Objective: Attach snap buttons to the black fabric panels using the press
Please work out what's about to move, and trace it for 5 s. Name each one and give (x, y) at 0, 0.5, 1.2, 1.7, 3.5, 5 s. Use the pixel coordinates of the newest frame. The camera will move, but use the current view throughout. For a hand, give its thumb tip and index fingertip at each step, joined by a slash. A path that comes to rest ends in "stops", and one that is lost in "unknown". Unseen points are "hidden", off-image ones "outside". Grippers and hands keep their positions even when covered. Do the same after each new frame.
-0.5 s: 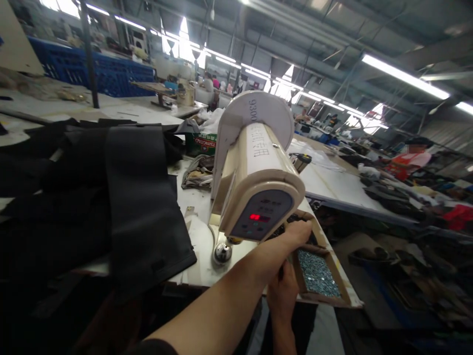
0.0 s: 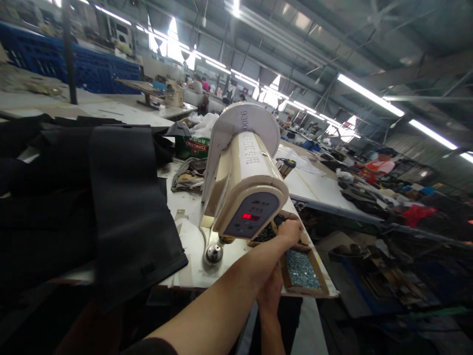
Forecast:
black fabric panel: (132, 207) (132, 207) (132, 207) (132, 207) (120, 210) (152, 270)
left hand: (302, 232)/(303, 231) (264, 282)/(269, 282) (190, 253)/(194, 249) (190, 256)/(193, 252) (141, 261)/(139, 268) (107, 236)/(107, 250)
right hand: (262, 266)/(267, 252) (266, 263)/(264, 260) (221, 250)/(219, 249) (221, 250)/(222, 247) unknown

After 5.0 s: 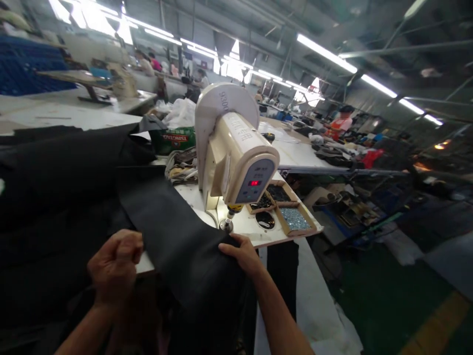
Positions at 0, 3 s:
black fabric panel: (185, 247) (201, 230)
left hand: (135, 232)/(138, 244) (228, 219)/(231, 218)
right hand: (220, 246)/(219, 243) (232, 218)/(227, 219)

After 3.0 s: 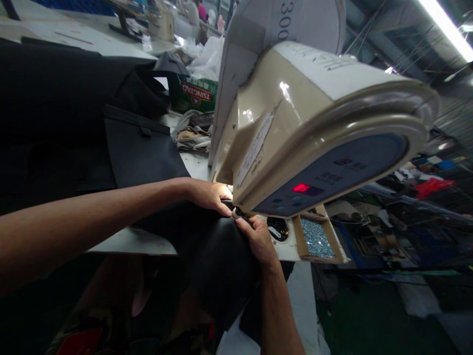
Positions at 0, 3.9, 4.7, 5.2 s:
black fabric panel: (188, 227) (187, 219) (173, 212) (158, 222)
black snap fastener: (230, 206) (233, 217) hidden hidden
right hand: (237, 219)/(231, 216) (241, 220)/(236, 224) (280, 249)/(274, 240) (274, 193)/(271, 192)

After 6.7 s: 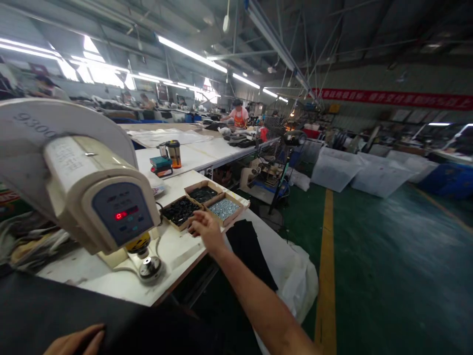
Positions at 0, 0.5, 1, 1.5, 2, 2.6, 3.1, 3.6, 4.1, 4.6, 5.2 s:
black fabric panel: (36, 345) (23, 324) stops
black snap fastener: hidden hidden hidden hidden hidden hidden (181, 251) (93, 319) (105, 313) (101, 311) (140, 260)
silver snap stud: hidden hidden hidden hidden hidden hidden hidden hidden (145, 261) (154, 256) (153, 254)
right hand: (193, 221)/(194, 214) (222, 210)/(223, 212) (224, 204)/(223, 204) (223, 207)/(222, 203) (220, 207)/(221, 210) (218, 210)/(217, 210) unknown

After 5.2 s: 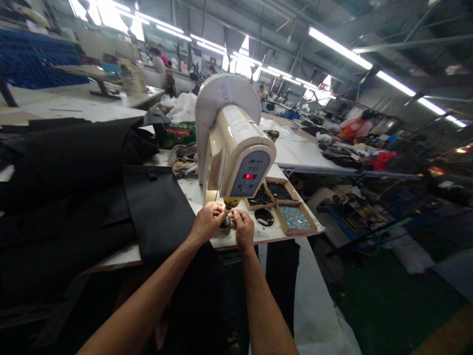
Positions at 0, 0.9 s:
left hand: (227, 213)/(225, 216) (172, 208)/(184, 199)

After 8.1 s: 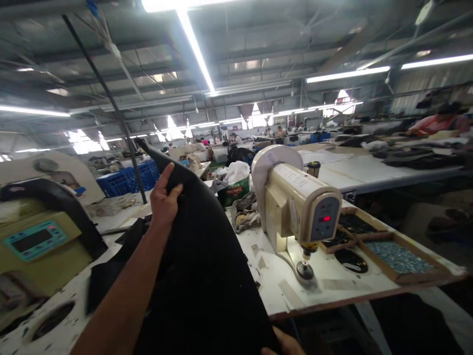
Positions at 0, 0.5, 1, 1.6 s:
black fabric panel: (203, 261) (217, 248) (229, 238) (229, 238)

